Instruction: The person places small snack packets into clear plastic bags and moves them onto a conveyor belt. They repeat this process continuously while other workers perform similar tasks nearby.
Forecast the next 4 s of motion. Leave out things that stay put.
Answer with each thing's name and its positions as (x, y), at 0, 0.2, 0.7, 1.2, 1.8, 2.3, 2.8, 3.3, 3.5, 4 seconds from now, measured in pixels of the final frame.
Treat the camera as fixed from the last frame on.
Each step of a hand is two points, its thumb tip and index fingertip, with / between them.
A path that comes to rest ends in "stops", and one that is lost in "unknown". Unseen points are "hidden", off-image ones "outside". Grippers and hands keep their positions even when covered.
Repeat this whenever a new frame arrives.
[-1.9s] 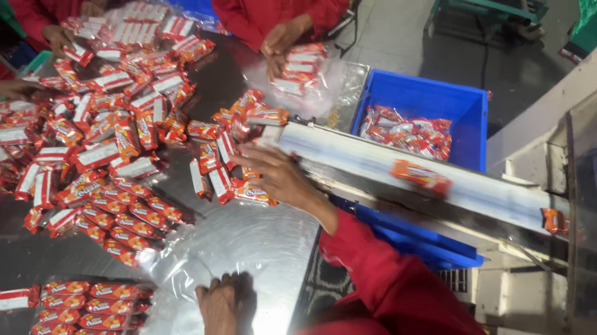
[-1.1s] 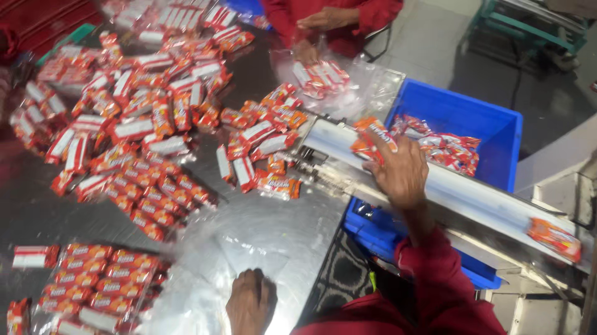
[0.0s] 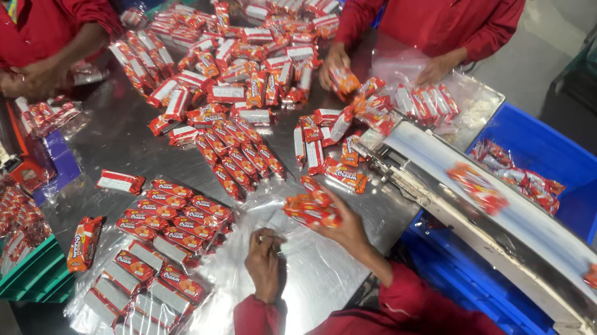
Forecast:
clear plastic bag: (271, 219) (282, 222) (342, 215) (373, 201) (355, 211) (317, 207) (313, 203) (320, 204) (320, 199) (314, 201)
bunch of orange snack packets: (312, 207) (315, 242) (325, 215) (342, 198) (342, 198) (306, 181) (300, 186) stops
bunch of orange snack packets: hidden hidden hidden (469, 145) (381, 230) (297, 202) (284, 210) stops
bunch of orange snack packets: hidden hidden hidden hidden hidden hidden (345, 175) (464, 158) (488, 153) (338, 208)
left hand: (274, 244)/(277, 235) (290, 246)/(273, 216) (346, 273)/(355, 244) (354, 250)/(361, 222) (349, 248)/(343, 214) (345, 259)/(353, 231) (318, 244)/(319, 216) (317, 249)/(317, 215) (317, 252)/(320, 220) (336, 258)/(340, 222)
right hand: (317, 232)/(323, 194) (329, 251)/(319, 217) (344, 227)/(351, 199) (439, 172)/(444, 150) (367, 234)/(367, 219) (310, 226)/(316, 204) (341, 189)/(337, 168) (436, 176)/(450, 154) (448, 176)/(471, 144) (330, 221)/(335, 201)

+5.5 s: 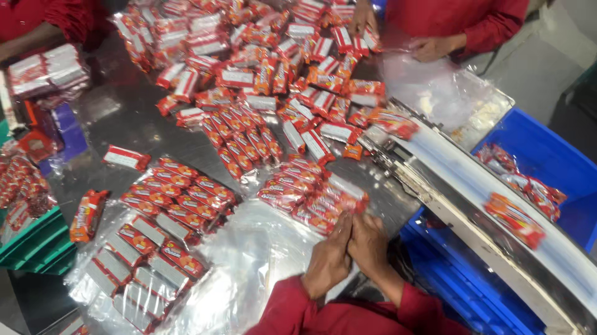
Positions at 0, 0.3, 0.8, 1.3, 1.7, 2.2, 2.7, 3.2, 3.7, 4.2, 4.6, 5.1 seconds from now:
clear plastic bag: (312, 195) (282, 155) (268, 150) stops
clear plastic bag: hidden hidden hidden hidden hidden (290, 218) (284, 219) (297, 207) (305, 201) (308, 224) (338, 197) (338, 191)
bunch of orange snack packets: (298, 175) (271, 136) (257, 129) stops
bunch of orange snack packets: (280, 194) (249, 147) (237, 145) stops
bunch of orange snack packets: (331, 205) (295, 164) (283, 160) stops
bunch of orange snack packets: hidden hidden (484, 198) (448, 161) (408, 163) (384, 169) (330, 149) (325, 219) (336, 196) (305, 218) (320, 181) (320, 181)
bunch of orange snack packets: hidden hidden hidden hidden hidden hidden hidden hidden hidden hidden (557, 249) (545, 216)
left hand: (340, 250)/(347, 213) (301, 256)/(298, 253) (288, 248)/(280, 243) (293, 254)/(291, 255) (342, 261)/(339, 259) (307, 244)/(306, 243) (307, 246)/(306, 244) (301, 223)/(302, 215) (302, 232)/(302, 221) (330, 268)/(338, 232) (325, 237)/(330, 221) (332, 243)/(343, 222)
right hand: (349, 233)/(350, 223) (298, 194)/(304, 178) (428, 183)/(442, 159) (461, 182)/(478, 159) (408, 179)/(429, 152) (378, 194)/(394, 169) (331, 172)/(334, 130) (319, 245)/(333, 208) (332, 225)/(351, 189) (315, 238)/(324, 203) (387, 166)/(384, 164) (520, 232)/(552, 200)

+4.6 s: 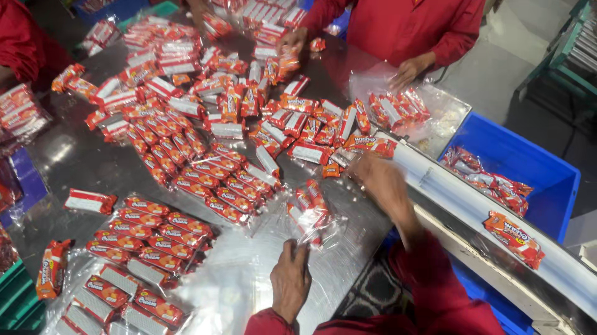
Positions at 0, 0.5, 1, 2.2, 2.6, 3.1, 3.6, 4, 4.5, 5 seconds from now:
clear plastic bag: (308, 219) (308, 213) (313, 224) (269, 226) (276, 215) (269, 218) (262, 225) (276, 224) (276, 212) (281, 206)
bunch of orange snack packets: (513, 238) (498, 208) (325, 245) (249, 228) stops
bunch of orange snack packets: hidden hidden hidden hidden hidden (264, 129) (297, 206) (301, 228) (297, 212) (297, 212)
left hand: (301, 262)/(304, 244) (309, 267)/(316, 243) (313, 271)/(301, 238) (314, 273)/(316, 249) (321, 268)/(318, 246) (315, 270)/(312, 245) (293, 272)/(295, 239) (316, 277)/(309, 237) (301, 260)/(303, 244) (306, 260)/(310, 237)
right hand: (350, 180)/(347, 178) (482, 225)/(502, 190) (323, 260)/(321, 232) (227, 141)/(222, 116) (255, 170)/(244, 140) (286, 145)/(274, 120) (317, 226)/(299, 184) (319, 236)/(323, 211) (315, 197)/(307, 178) (342, 173)/(349, 163)

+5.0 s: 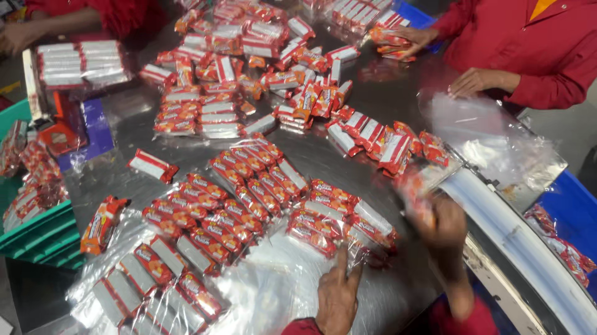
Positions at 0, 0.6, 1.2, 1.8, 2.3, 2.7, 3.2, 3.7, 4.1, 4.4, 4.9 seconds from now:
clear plastic bag: (341, 223) (340, 222) (335, 235) (328, 235) (297, 158) (265, 147) stops
bunch of orange snack packets: (417, 197) (400, 191) (371, 289) (353, 273) hidden hidden hidden hidden hidden hidden hidden
bunch of orange snack packets: hidden hidden hidden hidden (356, 131) (356, 131) (361, 130) (360, 219) (332, 251) (345, 242) (333, 283)
left hand: (348, 285)/(358, 263) (345, 284)/(345, 248) (349, 310)/(348, 268) (348, 297)/(362, 260) (303, 206)/(310, 170) (302, 282)/(295, 272) (297, 297)/(294, 282) (301, 314)/(295, 302) (302, 325)/(294, 321) (302, 322)/(299, 313) (303, 299)/(303, 296)
right hand: (415, 208)/(427, 199) (404, 211)/(412, 190) (364, 292)/(371, 280) (370, 300)/(373, 268) (314, 181)/(313, 156) (339, 185)/(345, 164) (376, 122)/(391, 107) (374, 220)/(380, 190) (357, 259)/(346, 229) (343, 262)/(346, 220) (324, 297)/(346, 244)

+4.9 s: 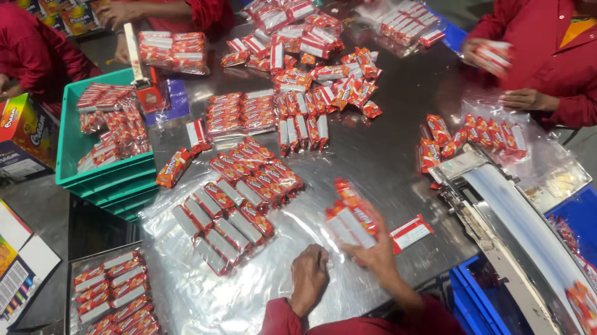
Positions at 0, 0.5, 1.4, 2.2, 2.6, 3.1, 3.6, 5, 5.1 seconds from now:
clear plastic bag: (308, 228) (293, 240) (356, 235) (351, 218) (384, 221) (371, 215) (368, 206) (373, 198) (376, 197)
bunch of orange snack packets: (352, 219) (335, 248) (404, 211) (404, 211) (404, 211) (404, 211) (384, 187) (386, 180) (386, 180)
bunch of orange snack packets: hidden hidden hidden (559, 221) (478, 214) (372, 248) (346, 200) (374, 194) (374, 194)
bunch of orange snack packets: hidden hidden hidden hidden hidden hidden hidden (486, 206) (468, 241)
left hand: (320, 256)/(320, 254) (299, 258)/(295, 246) (345, 266)/(347, 251) (334, 265)/(350, 242) (357, 260)/(368, 245) (364, 263)/(383, 228) (367, 275)/(388, 240) (366, 253)/(366, 216) (366, 253)/(366, 215)
right hand: (340, 247)/(363, 206) (334, 264)/(343, 227) (390, 259)/(383, 236) (494, 245)/(512, 233) (453, 234)/(460, 215) (366, 257)/(371, 236) (355, 233)/(355, 227) (443, 232)/(450, 195) (427, 254)/(425, 223)

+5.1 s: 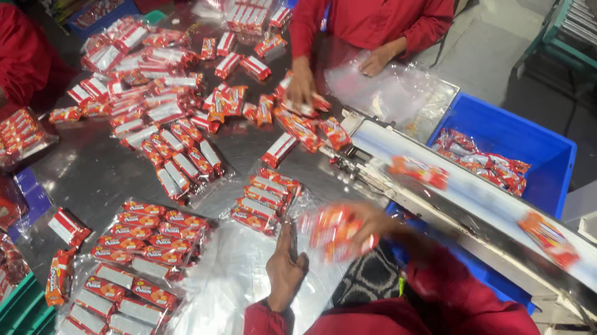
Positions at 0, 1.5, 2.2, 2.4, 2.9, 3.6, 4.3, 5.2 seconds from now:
clear plastic bag: (272, 207) (292, 199) (278, 203) (238, 177) (220, 188) stops
clear plastic bag: hidden hidden hidden hidden (257, 256) (266, 239) (248, 246) (277, 249)
bunch of orange snack packets: (271, 189) (271, 189) (260, 185) (223, 160) (205, 173) stops
bunch of orange snack packets: (255, 215) (255, 215) (241, 206) (206, 180) (187, 195) stops
bunch of orange snack packets: (338, 231) (322, 221) (296, 210) (256, 185) (239, 195) stops
bunch of orange snack packets: hidden hidden hidden hidden (360, 151) (396, 132) (279, 236) (288, 240)
left hand: (302, 252)/(286, 217) (315, 252)/(296, 217) (323, 258)/(303, 239) (306, 263)/(303, 257) (298, 253)/(297, 248) (294, 260)/(291, 262) (258, 258)/(264, 256) (307, 276)/(308, 241)
right hand: (347, 231)/(337, 200) (333, 248)/(333, 226) (300, 231)/(300, 205) (279, 233)/(267, 207) (371, 169)/(373, 145) (390, 159)/(407, 119) (279, 258)/(288, 208) (302, 247)/(291, 228)

